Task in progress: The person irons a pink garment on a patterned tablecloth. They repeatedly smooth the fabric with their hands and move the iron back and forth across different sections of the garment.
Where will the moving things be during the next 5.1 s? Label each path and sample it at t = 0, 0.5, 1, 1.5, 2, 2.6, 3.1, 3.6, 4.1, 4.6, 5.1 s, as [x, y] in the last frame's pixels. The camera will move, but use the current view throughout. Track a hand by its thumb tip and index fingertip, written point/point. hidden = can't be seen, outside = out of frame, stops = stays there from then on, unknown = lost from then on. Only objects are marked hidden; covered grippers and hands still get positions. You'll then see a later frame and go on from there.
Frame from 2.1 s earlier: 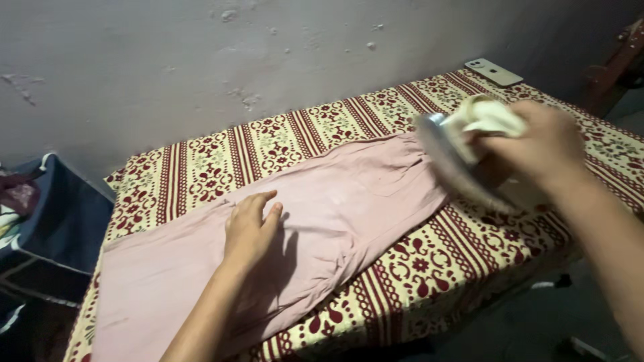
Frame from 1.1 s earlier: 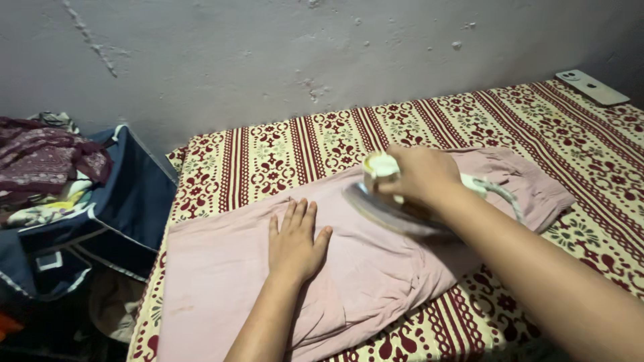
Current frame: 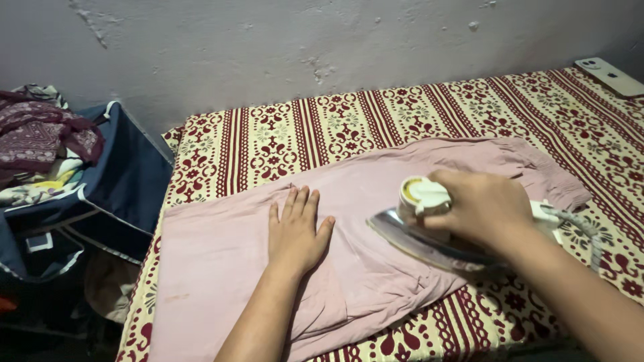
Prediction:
cream electric iron: [443, 231] [428, 184] [437, 192] [390, 218] [422, 174] [393, 214] [398, 196] [381, 185] [388, 217] [417, 181] [398, 203]
left hand: [331, 219]/[313, 191] [330, 218]/[312, 191] [343, 227]/[312, 190] [309, 204]/[298, 178] [315, 202]/[303, 181] [320, 205]/[305, 183] [318, 200]/[308, 183] [313, 194]/[307, 180] [311, 194]/[306, 179] [310, 191]/[304, 179] [309, 193]/[292, 168]
right hand: [415, 222]/[433, 186] [398, 175]/[417, 146] [409, 183]/[430, 156] [359, 191]/[388, 169] [390, 150]/[419, 132] [363, 196]/[391, 165] [361, 187]/[388, 152] [347, 155]/[368, 113] [359, 190]/[376, 146] [382, 157]/[405, 116] [366, 176]/[384, 134]

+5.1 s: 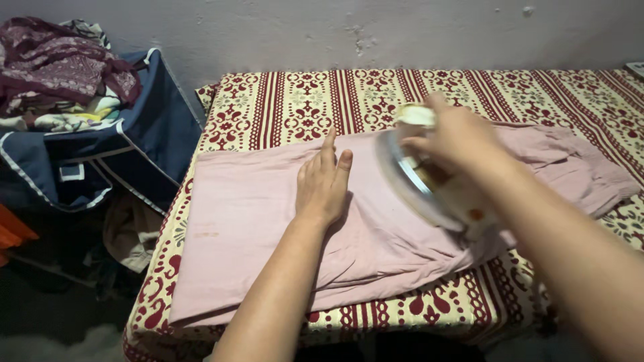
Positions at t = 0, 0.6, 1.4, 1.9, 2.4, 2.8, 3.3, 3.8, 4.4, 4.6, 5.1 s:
cream electric iron: [435, 176] [427, 177] [501, 163] [408, 176] [519, 154] [455, 194] [412, 153] [526, 207] [519, 195] [560, 206] [615, 160]
left hand: [349, 153]/[331, 130] [347, 153]/[330, 130] [345, 152]/[329, 130] [342, 152]/[320, 126] [347, 152]/[326, 132] [346, 151]/[327, 132] [351, 154]/[328, 133] [364, 167]/[336, 140] [370, 166]/[340, 149] [384, 165]/[350, 149] [439, 172]/[417, 136]
right hand: [406, 145]/[429, 106] [397, 152]/[420, 107] [469, 138]/[499, 102] [382, 153]/[401, 113] [493, 128]/[522, 99] [434, 175]/[443, 132] [381, 133]/[405, 94] [500, 181]/[521, 145] [492, 168]/[522, 136] [538, 177]/[575, 148] [589, 125]/[641, 115]

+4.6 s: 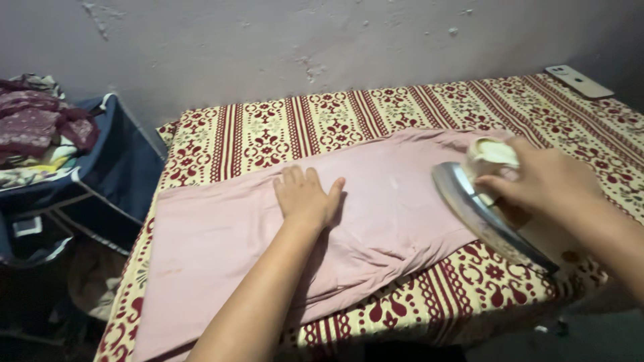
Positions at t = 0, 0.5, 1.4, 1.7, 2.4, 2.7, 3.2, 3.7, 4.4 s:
cream electric iron: [503, 208] [553, 160] [531, 147] [529, 171] [480, 170] [468, 143] [456, 159] [465, 166] [457, 153]
left hand: [343, 184]/[311, 171] [395, 186]/[374, 154] [364, 167]/[341, 148] [360, 174]/[336, 152] [362, 177]/[338, 153] [360, 177]/[338, 154] [361, 176]/[337, 154] [361, 175]/[337, 155] [358, 170]/[337, 153]
right hand: [480, 183]/[508, 154] [526, 131]/[568, 118] [501, 125]/[539, 107] [501, 143]/[542, 128] [451, 148]/[487, 124] [443, 120]/[477, 99] [430, 139]/[459, 123] [434, 146]/[458, 123] [427, 137]/[452, 115]

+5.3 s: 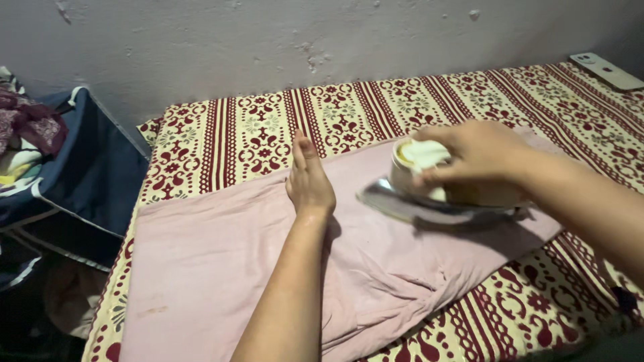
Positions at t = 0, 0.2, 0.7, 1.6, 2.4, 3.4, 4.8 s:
cream electric iron: [443, 188] [457, 217] [409, 166] [398, 166] [395, 169] [378, 170] [399, 260]
left hand: [304, 142]/[297, 130] [302, 142]/[298, 131] [292, 140]/[293, 131] [264, 140]/[278, 131] [273, 138]/[283, 132] [284, 242]/[262, 201] [267, 256]/[247, 218]
right hand: [416, 183]/[413, 139] [437, 230]/[440, 177] [371, 161]/[384, 127] [360, 158]/[372, 119] [349, 140]/[366, 125] [329, 142]/[350, 131] [358, 256]/[373, 234]

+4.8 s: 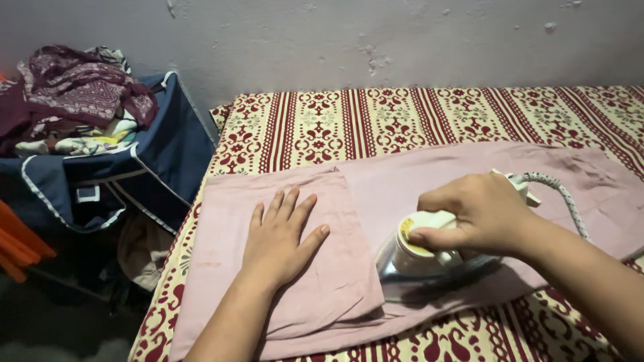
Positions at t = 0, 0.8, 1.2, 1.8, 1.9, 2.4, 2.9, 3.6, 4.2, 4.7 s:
cream electric iron: [448, 248] [438, 252] [405, 175] [420, 226] [407, 198] [408, 220] [401, 169] [424, 203] [445, 235] [404, 171]
left hand: [325, 230]/[312, 196] [316, 221]/[305, 201] [320, 213]/[311, 198] [310, 209]/[307, 197] [305, 202]/[305, 190] [296, 196]/[296, 178] [305, 198]/[305, 185] [314, 213]/[310, 200] [321, 218]/[314, 200] [319, 210]/[314, 200]
right hand: [412, 237]/[426, 223] [397, 249]/[413, 228] [356, 148]/[380, 143] [373, 216]/[392, 200] [354, 181]/[375, 162] [364, 209]/[379, 189] [358, 141]/[378, 132] [384, 172]/[409, 169] [411, 194]/[432, 194] [374, 117]/[392, 123]

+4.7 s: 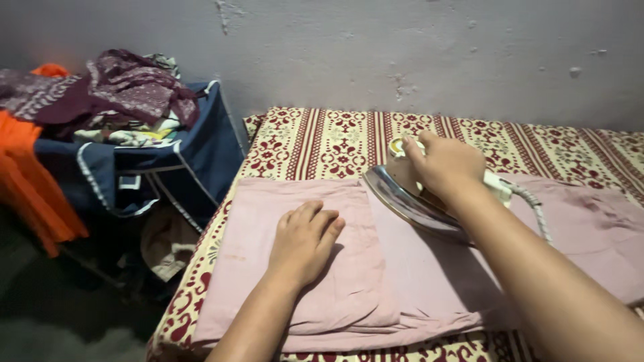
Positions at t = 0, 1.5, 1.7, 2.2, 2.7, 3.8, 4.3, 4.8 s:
cream electric iron: [428, 194] [447, 211] [429, 183] [455, 265] [420, 194] [439, 212] [478, 241] [368, 252]
left hand: [340, 223]/[335, 213] [345, 238]/[331, 215] [342, 233]/[332, 214] [340, 227]/[328, 199] [335, 220]/[325, 195] [331, 217]/[323, 196] [277, 182]/[308, 179] [242, 192]/[275, 180]
right hand: [403, 139]/[420, 146] [433, 168]/[447, 177] [410, 127]/[422, 137] [430, 229]/[443, 232] [389, 147]/[402, 161] [412, 170]/[428, 184] [468, 172]/[478, 204] [340, 194]/[357, 210]

